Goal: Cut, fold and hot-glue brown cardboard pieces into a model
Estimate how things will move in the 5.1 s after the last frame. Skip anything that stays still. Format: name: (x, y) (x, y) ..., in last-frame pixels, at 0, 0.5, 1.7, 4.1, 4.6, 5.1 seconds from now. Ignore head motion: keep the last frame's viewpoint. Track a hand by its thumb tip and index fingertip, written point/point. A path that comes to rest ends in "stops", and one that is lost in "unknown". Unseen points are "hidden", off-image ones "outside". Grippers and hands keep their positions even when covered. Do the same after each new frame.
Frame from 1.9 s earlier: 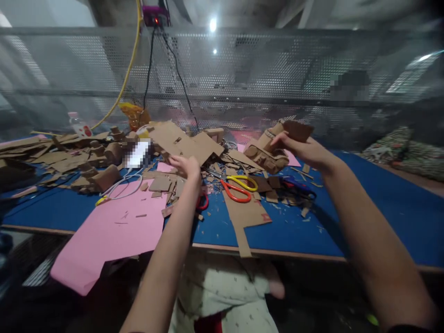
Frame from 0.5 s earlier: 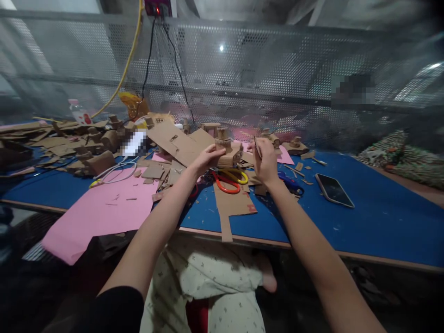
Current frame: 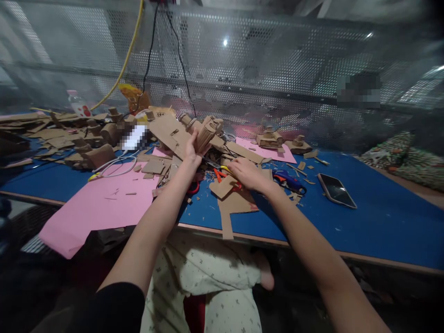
cardboard model: (207, 135) (221, 142) (233, 152) (191, 138) hidden hidden
red and yellow scissors: (221, 172) (225, 175) (280, 126) (276, 140) (278, 138) (273, 141)
cardboard sheet with holes: (172, 135) (172, 135) (172, 135) (229, 147) (218, 124) (229, 124)
left hand: (197, 129)/(203, 132) (223, 141)/(221, 138) (227, 156)/(223, 149) (215, 149)/(211, 144) (193, 131)/(190, 130) unknown
right hand: (226, 169)/(226, 171) (233, 167)/(235, 167) (269, 144)/(285, 133) (265, 138)/(260, 145) (267, 137)/(261, 149) unknown

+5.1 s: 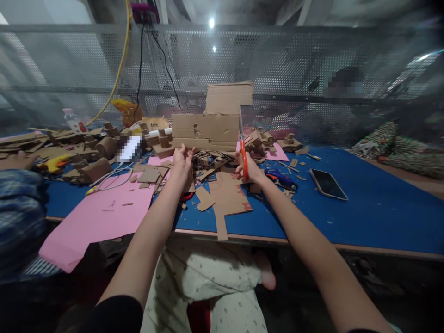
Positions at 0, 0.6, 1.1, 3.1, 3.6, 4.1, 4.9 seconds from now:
red and yellow scissors: (258, 143) (254, 147) (253, 147) (240, 146) (258, 144) (245, 145) (239, 151)
cardboard sheet with holes: (215, 131) (226, 130) (225, 131) (205, 128) (222, 141) (225, 151) (191, 119)

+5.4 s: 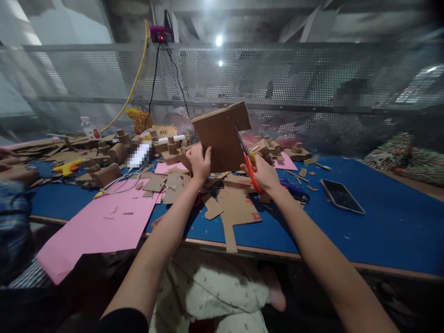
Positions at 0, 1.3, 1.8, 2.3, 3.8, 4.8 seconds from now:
red and yellow scissors: (248, 161) (260, 154) (269, 147) (262, 149) stops
right hand: (240, 164)/(248, 163) (250, 156)/(251, 171) (254, 152)/(265, 146) (254, 155)/(266, 146) (253, 155)/(265, 149) (252, 156)/(265, 150)

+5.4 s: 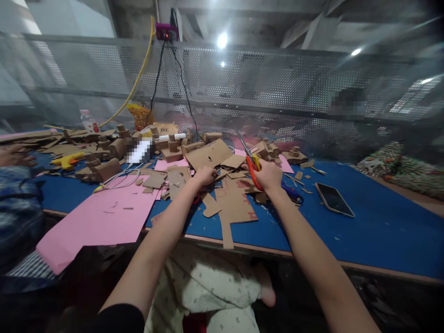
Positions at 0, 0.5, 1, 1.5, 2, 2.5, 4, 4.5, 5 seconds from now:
red and yellow scissors: (251, 159) (254, 157) (254, 156) (253, 156) (249, 160) (258, 158) (283, 166) (340, 198) (391, 227)
cardboard sheet with holes: (210, 154) (210, 154) (214, 161) (202, 122) (222, 114) (241, 134) (214, 148) stops
left hand: (213, 177)/(218, 175) (198, 162)/(192, 152) (204, 163)/(200, 162) (211, 150)/(204, 145) (219, 158)/(217, 152) (228, 171)/(227, 165) (210, 160)/(209, 141) (219, 214)/(219, 203) (218, 213)/(218, 202)
right hand: (244, 164)/(255, 167) (245, 162)/(258, 160) (246, 160)/(259, 156) (245, 161)/(255, 161) (242, 163)/(247, 167) (250, 157)/(249, 165) (275, 164)/(278, 167) unknown

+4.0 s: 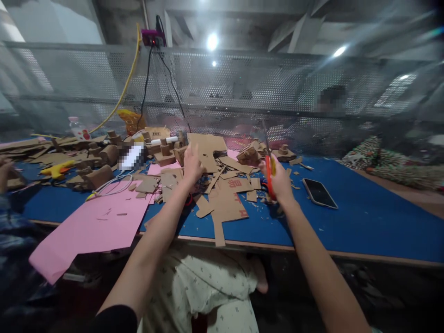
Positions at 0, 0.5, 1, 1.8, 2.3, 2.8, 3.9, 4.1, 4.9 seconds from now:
red and yellow scissors: (269, 165) (328, 193) (377, 217) (369, 215) (369, 215) (369, 215) (372, 221) stops
cardboard sheet with holes: (206, 151) (206, 151) (206, 151) (206, 151) (206, 151) hidden (176, 138) (178, 141) (185, 155)
blue hot glue gun: (279, 190) (279, 190) (279, 190) (279, 190) (279, 190) (279, 190) (281, 168) (294, 161) (268, 163)
left hand: (202, 162)/(201, 144) (212, 214)/(213, 203) (212, 213)/(211, 202) (207, 209)/(206, 195) (200, 168)/(193, 170) unknown

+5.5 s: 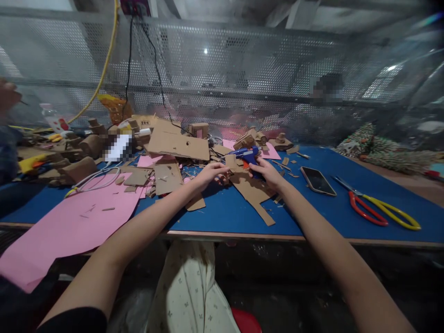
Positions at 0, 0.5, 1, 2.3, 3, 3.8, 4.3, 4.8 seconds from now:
blue hot glue gun: (249, 155) (270, 144) (270, 145) (279, 147) (269, 158) (256, 172) (256, 172) hidden
long L-shaped cardboard sheet: hidden (190, 205) (190, 205) (190, 205) (190, 205) (191, 206) (190, 204) (217, 162)
left hand: (231, 169)/(227, 172) (213, 165)/(205, 171) (215, 166)/(212, 166) (205, 171)/(208, 177) (206, 173)/(211, 176) (204, 175)/(209, 179) (201, 159)/(207, 159) (200, 157)/(208, 145)
right hand: (247, 165)/(247, 161) (269, 150)/(270, 152) (267, 158)/(271, 154) (273, 157)/(278, 154) unknown

